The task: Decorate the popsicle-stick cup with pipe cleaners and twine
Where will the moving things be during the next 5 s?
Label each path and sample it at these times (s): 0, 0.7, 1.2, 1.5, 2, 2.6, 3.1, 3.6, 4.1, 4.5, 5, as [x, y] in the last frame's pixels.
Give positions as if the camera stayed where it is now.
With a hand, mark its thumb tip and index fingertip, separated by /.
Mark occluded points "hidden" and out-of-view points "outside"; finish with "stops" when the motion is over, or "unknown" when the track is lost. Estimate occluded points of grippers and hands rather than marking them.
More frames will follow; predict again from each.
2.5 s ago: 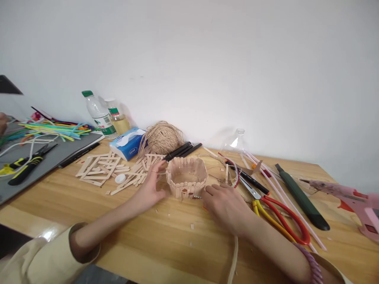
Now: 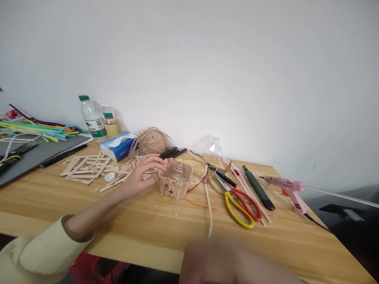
silver sparkly pipe cleaner: hidden [198, 158] [189, 186] [180, 186] [180, 183] [178, 200] [181, 205] [178, 198] [174, 196] [177, 198] [178, 190]
red sparkly pipe cleaner: [205, 170] [202, 155] [190, 186] [177, 184] [184, 186] [190, 206] [192, 214] [184, 202] [193, 215] [197, 215] [201, 214]
left hand: [156, 175]/[165, 172] [162, 171]/[169, 173] [191, 173]/[196, 184] [173, 162]/[176, 164] [154, 158]/[156, 160] [151, 195]/[144, 196] [157, 205]/[158, 201] [153, 194]/[158, 198] [155, 194]/[156, 185] [163, 196]/[165, 181] [172, 197]/[172, 184]
right hand: [194, 281]/[182, 275] [212, 168]/[206, 167] [200, 246]/[182, 227] [206, 247]/[190, 231] [223, 222]/[210, 219] [223, 226]/[207, 228] [192, 205]/[194, 207] [190, 198]/[188, 204] [186, 198]/[190, 199] [187, 199]/[187, 203] [191, 193]/[189, 198]

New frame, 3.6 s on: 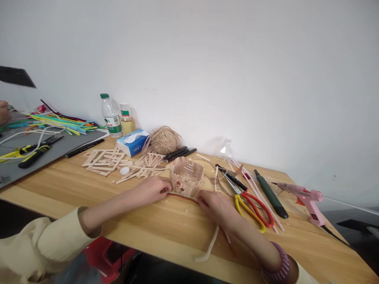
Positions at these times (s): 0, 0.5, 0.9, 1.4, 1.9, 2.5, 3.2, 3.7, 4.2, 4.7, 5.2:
popsicle-stick cup: [187, 177] [187, 177] [187, 177] [190, 173] [189, 173] [190, 173] [178, 161] [188, 158] [159, 111] [195, 169] [204, 201]
silver sparkly pipe cleaner: [189, 197] [186, 195] [188, 197] [191, 189] [192, 183] [195, 182] [208, 175] [211, 150] [153, 67] [212, 147] [203, 174]
red sparkly pipe cleaner: [195, 201] [203, 215] [207, 215] [212, 215] [207, 195] [205, 191] [201, 183] [208, 161] [206, 171] [193, 175] [193, 175]
cream pipe cleaner: [217, 230] [217, 230] [217, 230] [217, 230] [217, 230] [217, 230] [217, 230] [217, 230] [246, 231] [248, 240] [248, 240]
left hand: [166, 191]/[170, 196] [167, 191]/[168, 182] [176, 194]/[179, 180] [186, 196]/[185, 183] [178, 180]/[180, 178] [176, 173]/[180, 169] [174, 154]/[171, 156] [180, 151]/[177, 154] [144, 111]/[143, 112] [187, 161]/[184, 164] [196, 182]/[190, 184]
right hand: [201, 198]/[199, 204] [197, 197]/[201, 199] [198, 199]/[197, 203] [203, 194]/[201, 198] [204, 186]/[202, 189] [209, 188]/[205, 193] [224, 188]/[224, 196] [208, 172]/[211, 165] [210, 178]/[213, 176] [215, 164]/[213, 148] [208, 173]/[207, 176]

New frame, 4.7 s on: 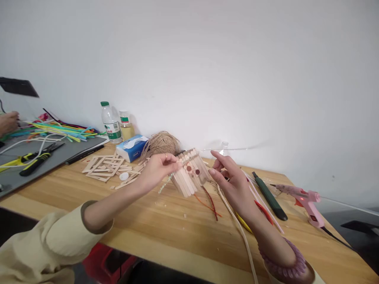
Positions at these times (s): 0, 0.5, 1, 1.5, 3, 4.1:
popsicle-stick cup: [191, 173] [199, 204] [191, 212] [192, 216] [192, 219] [187, 236]
silver sparkly pipe cleaner: [207, 151] [199, 177] [204, 185] [207, 188] [214, 194] [204, 216]
left hand: [184, 165]/[180, 168] [192, 186]/[187, 188] [186, 195]/[185, 188] [177, 200]/[184, 190] [173, 211]/[184, 198] [153, 217]/[163, 216]
right hand: [210, 168]/[208, 152] [204, 176]/[203, 180] [202, 185]/[204, 189] [211, 185]/[212, 192] [218, 190]/[221, 198] [218, 202]/[221, 207]

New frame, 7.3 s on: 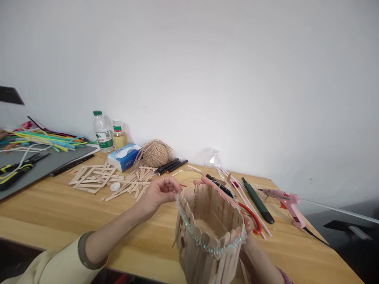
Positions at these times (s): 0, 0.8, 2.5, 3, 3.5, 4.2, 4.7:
popsicle-stick cup: [209, 234] [200, 205] [205, 177] stops
silver sparkly pipe cleaner: [213, 251] [181, 231] [187, 198] stops
pink hot glue gun: [284, 200] [284, 200] [286, 200] hidden hidden [233, 174] [233, 176]
left hand: [183, 196]/[177, 191] [189, 222]/[190, 183] [203, 163]/[201, 168] [203, 182]/[208, 172] [202, 177]/[204, 179] [203, 181]/[203, 186] [204, 182]/[204, 186]
right hand: [243, 216]/[204, 179] [214, 183]/[207, 174] [285, 208]/[297, 210] unknown

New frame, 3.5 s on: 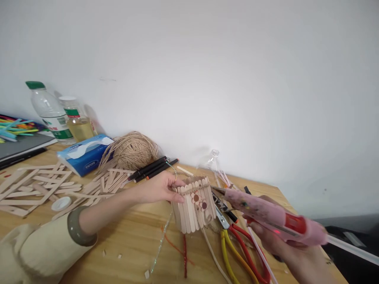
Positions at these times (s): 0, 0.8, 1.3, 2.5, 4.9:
pink hot glue gun: hidden [249, 223] [248, 226] [257, 224] [302, 206]
left hand: [188, 203]/[192, 202] [190, 210]/[189, 217] [191, 211]/[191, 216] unknown

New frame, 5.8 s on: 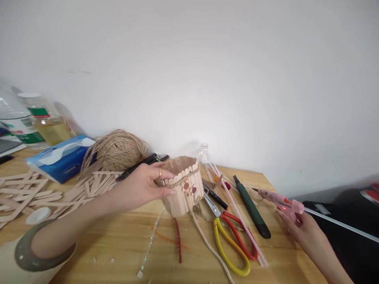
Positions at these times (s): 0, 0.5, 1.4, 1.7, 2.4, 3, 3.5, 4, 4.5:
popsicle-stick cup: [181, 187] [173, 176] [174, 184] [179, 194] [180, 197] [176, 207] [178, 199] [178, 193] [177, 195]
silver sparkly pipe cleaner: [154, 230] [154, 230] [200, 182] [192, 176] [187, 181] [184, 183] [198, 182] [201, 185] [201, 186]
pink hot glue gun: [284, 201] [286, 209] stops
left hand: [176, 191]/[179, 187] [168, 177]/[172, 171] [166, 180]/[174, 174] [168, 190]/[177, 185] [167, 192]/[175, 186] [167, 186]/[171, 188] [169, 181]/[166, 190] [168, 182]/[165, 192] [166, 183]/[166, 193]

